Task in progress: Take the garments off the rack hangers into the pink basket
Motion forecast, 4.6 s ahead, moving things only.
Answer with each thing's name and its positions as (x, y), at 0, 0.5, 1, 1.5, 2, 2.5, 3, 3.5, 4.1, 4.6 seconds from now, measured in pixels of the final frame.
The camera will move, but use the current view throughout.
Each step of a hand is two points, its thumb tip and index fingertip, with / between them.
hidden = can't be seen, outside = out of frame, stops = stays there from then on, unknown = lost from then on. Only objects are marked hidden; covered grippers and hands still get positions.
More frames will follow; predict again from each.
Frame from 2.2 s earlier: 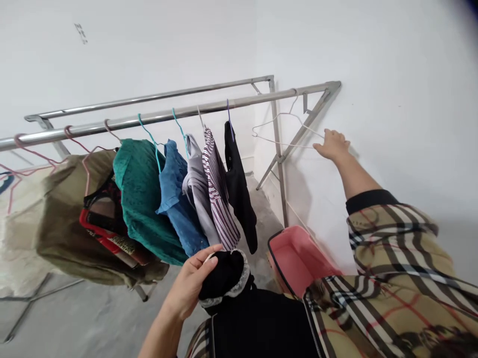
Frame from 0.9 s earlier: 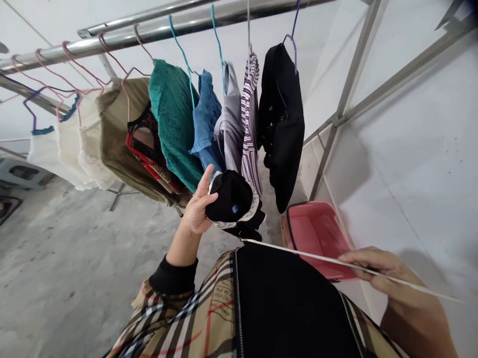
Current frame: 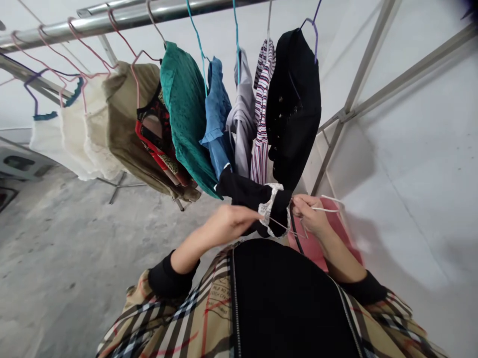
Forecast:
black top with white lace collar: (255, 202) (254, 212) (239, 212) (243, 208) (247, 199) (249, 203) (240, 209) (240, 207) (247, 205) (264, 205)
white wire hanger: (299, 213) (289, 216) (255, 206) (242, 190) (243, 189) (241, 199) (238, 196) (238, 193) (246, 194) (260, 189)
left hand: (255, 219)/(269, 216) (247, 207)/(251, 205) (213, 208)/(219, 203) (193, 199)/(195, 196) (195, 200)/(196, 199) (195, 210)/(197, 212) (186, 209)/(187, 208) (186, 205)/(187, 202) (201, 199)/(204, 199) (223, 188)/(227, 183)
right hand: (291, 198)/(293, 208) (296, 212)/(279, 206) (272, 198)/(269, 195) (289, 189)/(285, 182) (298, 188)/(294, 178) (301, 179)/(298, 170) (297, 182)/(293, 171) (300, 185)/(292, 174) (294, 197)/(294, 176) (309, 195)/(300, 189)

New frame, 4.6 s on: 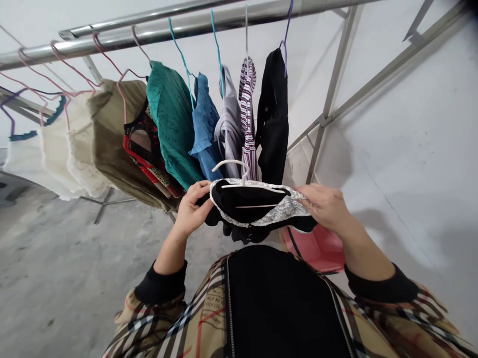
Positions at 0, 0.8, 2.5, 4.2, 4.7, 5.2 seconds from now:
black top with white lace collar: (255, 210) (262, 207) (389, 191) (330, 117) stops
white wire hanger: (250, 194) (257, 194) (459, 104) (330, 63) (330, 63) hidden
left hand: (215, 196)/(219, 191) (229, 190)/(226, 190) (235, 212)/(231, 203) (251, 226)/(249, 221) (251, 233)/(250, 228) (242, 247)/(241, 240)
right hand: (297, 196)/(288, 191) (303, 202)/(295, 197) outside unknown

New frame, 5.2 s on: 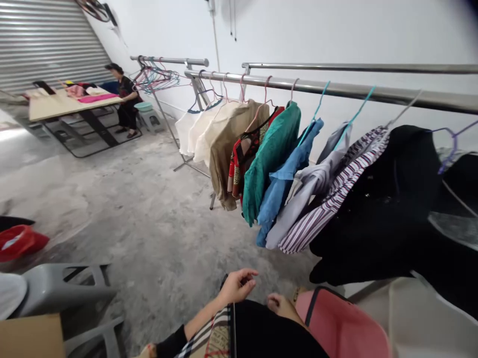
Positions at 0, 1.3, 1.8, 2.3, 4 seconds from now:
red and black patterned top: (245, 159) (253, 162) (234, 142) stops
khaki shirt: (226, 154) (226, 154) (226, 154) (234, 139) (230, 142)
left hand: (257, 282)/(258, 275) (189, 203)/(194, 203) (174, 153)/(170, 147) (183, 136)/(184, 131) (192, 131)/(193, 120)
right hand: (267, 301)/(266, 305) (242, 185)/(251, 184) (195, 176)/(202, 179) (222, 167)/(230, 167) (210, 153)/(216, 145)

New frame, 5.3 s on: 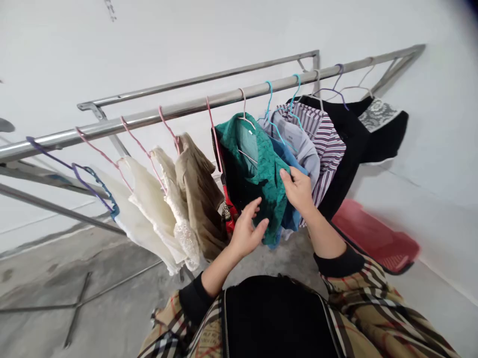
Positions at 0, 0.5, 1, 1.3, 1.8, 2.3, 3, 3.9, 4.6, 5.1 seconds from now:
green patterned shirt: (258, 174) (273, 174) (273, 173) (272, 167) (267, 169) (267, 169) (264, 171) (249, 167) (253, 162) (251, 160)
blue ruffled blouse: (288, 184) (288, 184) (288, 184) (288, 184) (288, 184) (288, 184) (288, 184) (288, 184) (279, 166) (294, 174)
left hand: (266, 219)/(261, 198) (254, 163)/(253, 163) (238, 157)/(234, 157) (250, 156)/(248, 158) (245, 178)/(244, 169) (249, 170)/(250, 171) (250, 169)/(251, 164) (244, 148)/(244, 147) (259, 171)/(253, 163) (272, 189)/(260, 173)
right hand: (282, 169)/(278, 177) (295, 162)/(288, 159) (299, 156)/(292, 153) (300, 152)/(294, 149) (299, 152)/(296, 148) (296, 154)/(297, 147) (292, 157)/(289, 152) (259, 191)/(260, 168) (288, 178)/(301, 160) (322, 168)/(316, 167)

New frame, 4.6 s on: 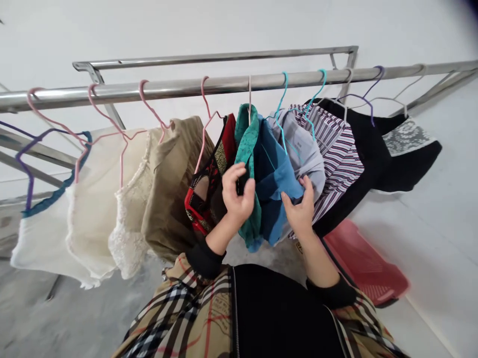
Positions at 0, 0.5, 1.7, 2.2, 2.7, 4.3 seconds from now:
green patterned shirt: (248, 169) (246, 166) (246, 166) (246, 166) (240, 162) (229, 166)
blue ruffled blouse: (276, 179) (292, 190) (278, 185) (263, 181) (265, 175) (251, 173)
lavender shirt: (306, 157) (306, 157) (306, 157) (311, 180) (311, 178) (316, 164)
left hand: (250, 184)/(245, 173) (265, 201)/(256, 180) (284, 193)/(273, 181) (267, 181)/(262, 162) (271, 187)/(273, 169) (292, 160)/(283, 150)
right hand: (284, 194)/(304, 177) (326, 191)/(320, 188) (298, 192)/(301, 179) (314, 190)/(318, 179) (326, 184)/(324, 179) (313, 175)/(307, 171)

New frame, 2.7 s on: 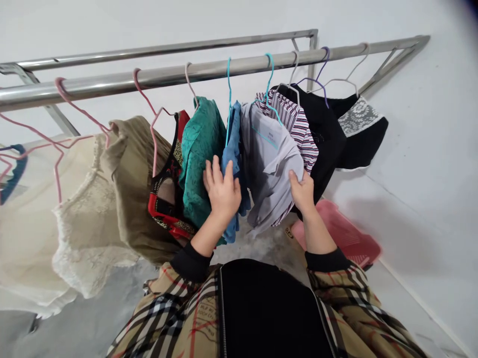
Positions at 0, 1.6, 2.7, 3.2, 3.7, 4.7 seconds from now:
lavender shirt: (270, 167) (273, 153) (272, 153) (264, 147) (266, 139) (278, 141)
left hand: (235, 180)/(234, 163) (258, 151)/(250, 142) (264, 139)/(262, 146) (251, 137)/(255, 139) (259, 182)/(257, 151) (273, 148)/(275, 146)
right hand: (290, 171)/(290, 166) (278, 163)/(274, 160) (264, 162)/(260, 164) (248, 168)/(248, 167) (267, 177)/(263, 177) (289, 156)/(288, 151)

